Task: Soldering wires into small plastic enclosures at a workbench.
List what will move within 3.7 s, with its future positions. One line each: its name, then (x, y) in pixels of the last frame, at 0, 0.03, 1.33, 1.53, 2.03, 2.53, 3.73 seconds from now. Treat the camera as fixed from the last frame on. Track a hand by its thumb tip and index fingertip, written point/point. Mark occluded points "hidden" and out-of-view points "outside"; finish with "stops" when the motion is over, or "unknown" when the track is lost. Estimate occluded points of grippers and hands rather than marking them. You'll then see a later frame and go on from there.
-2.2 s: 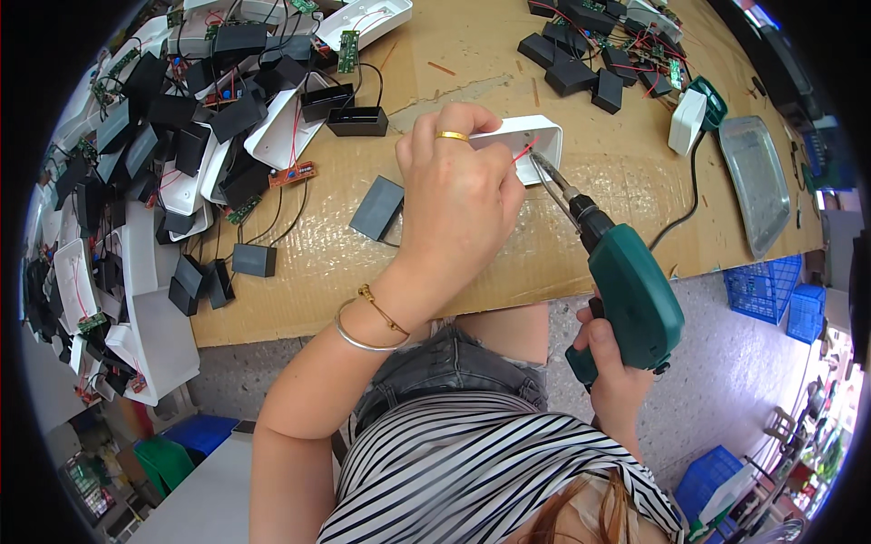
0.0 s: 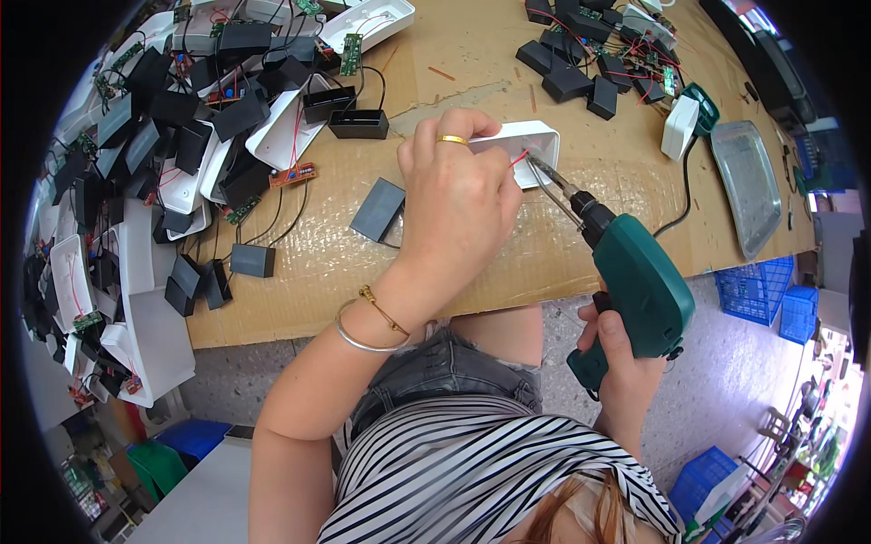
green soldering gun: (636, 279) (637, 280) (647, 296) (646, 295) (646, 288) (639, 280) (640, 275)

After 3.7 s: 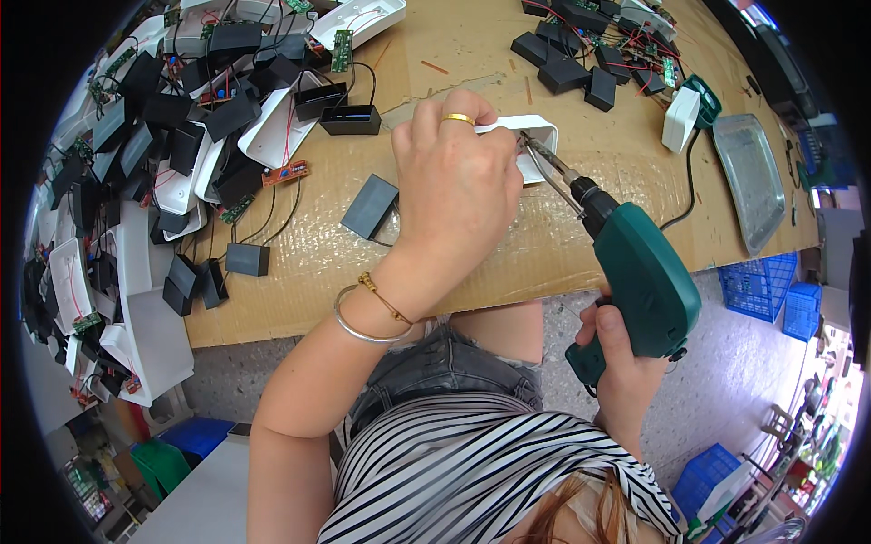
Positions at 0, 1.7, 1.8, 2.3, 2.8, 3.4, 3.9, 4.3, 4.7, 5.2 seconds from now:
green soldering gun: (640, 271) (636, 273) (636, 271) (642, 273) (660, 294) (674, 301) (693, 258) (681, 214) (722, 219) (722, 236)
white plastic enclosure: (519, 147) (516, 147) (517, 147) (519, 148) (518, 147) (516, 152) (497, 119) hidden outside outside
black box module with red wires: (369, 207) (370, 206) (372, 206) (372, 207) (372, 205) (372, 207) (272, 58) outside outside outside
left hand: (506, 156)/(498, 158) (504, 163)/(500, 153) (505, 163)/(501, 154) (505, 165)/(500, 158) (505, 164)/(501, 156) (517, 187)/(516, 143) (475, 156)/(453, 70) unknown
right hand: (601, 311)/(606, 284) (599, 312)/(601, 293) (599, 308)/(597, 294) (606, 311)/(609, 285) (621, 328)/(629, 287) (639, 330)/(642, 294) (682, 287)/(655, 251) (683, 245)/(645, 214) (713, 258)/(688, 213) (724, 283)/(696, 221)

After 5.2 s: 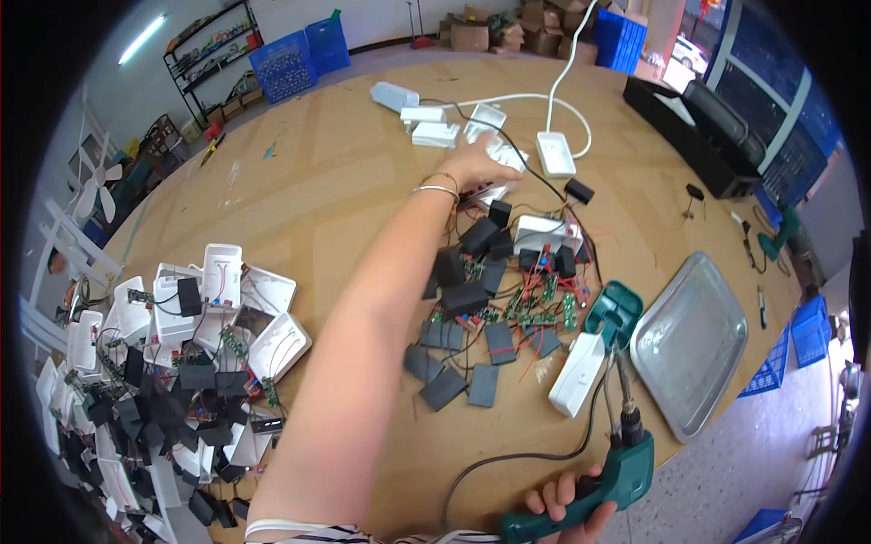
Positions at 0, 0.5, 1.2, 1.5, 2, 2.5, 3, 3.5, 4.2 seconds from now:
green soldering gun: (623, 472) (629, 462) (623, 463) (624, 461) (621, 461) (622, 453) (617, 451) (571, 539) outside
white plastic enclosure: (502, 158) (394, 268) (384, 478) (352, 465) stops
black box module with red wires: hidden (410, 213) (410, 213) (412, 209) (344, 266) (322, 413) (333, 398) (263, 498) (322, 501)
left hand: (514, 181)/(479, 144) (397, 299)/(382, 259) (390, 468)/(379, 432) (393, 251)/(401, 230) (377, 220)/(379, 206) (334, 367)/(310, 341) (330, 344)/(328, 328) (274, 459)/(288, 455) (380, 496)/(369, 488)
right hand: (622, 514)/(592, 469) (618, 478)/(601, 447) (611, 477)/(591, 446) (612, 476)/(593, 446) (610, 481)/(591, 449) (612, 469)/(591, 439) (605, 468)/(583, 437) outside/(529, 512) outside/(465, 524)

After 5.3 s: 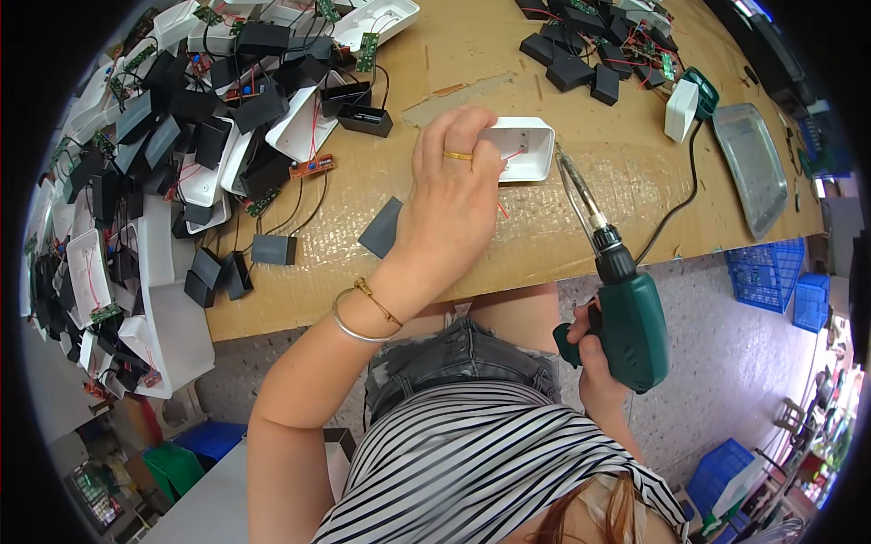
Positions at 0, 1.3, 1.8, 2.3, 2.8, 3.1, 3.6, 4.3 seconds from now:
green soldering gun: (630, 324) (616, 299) (617, 301) (614, 296) (613, 294) (614, 293) (623, 284) (630, 279)
right hand: (583, 338)/(593, 298) (569, 324)/(582, 293) (569, 326)/(582, 292) (565, 322)/(579, 291) (567, 321)/(582, 289) (568, 321)/(585, 287) (579, 316)/(594, 282) (589, 312)/(597, 282)

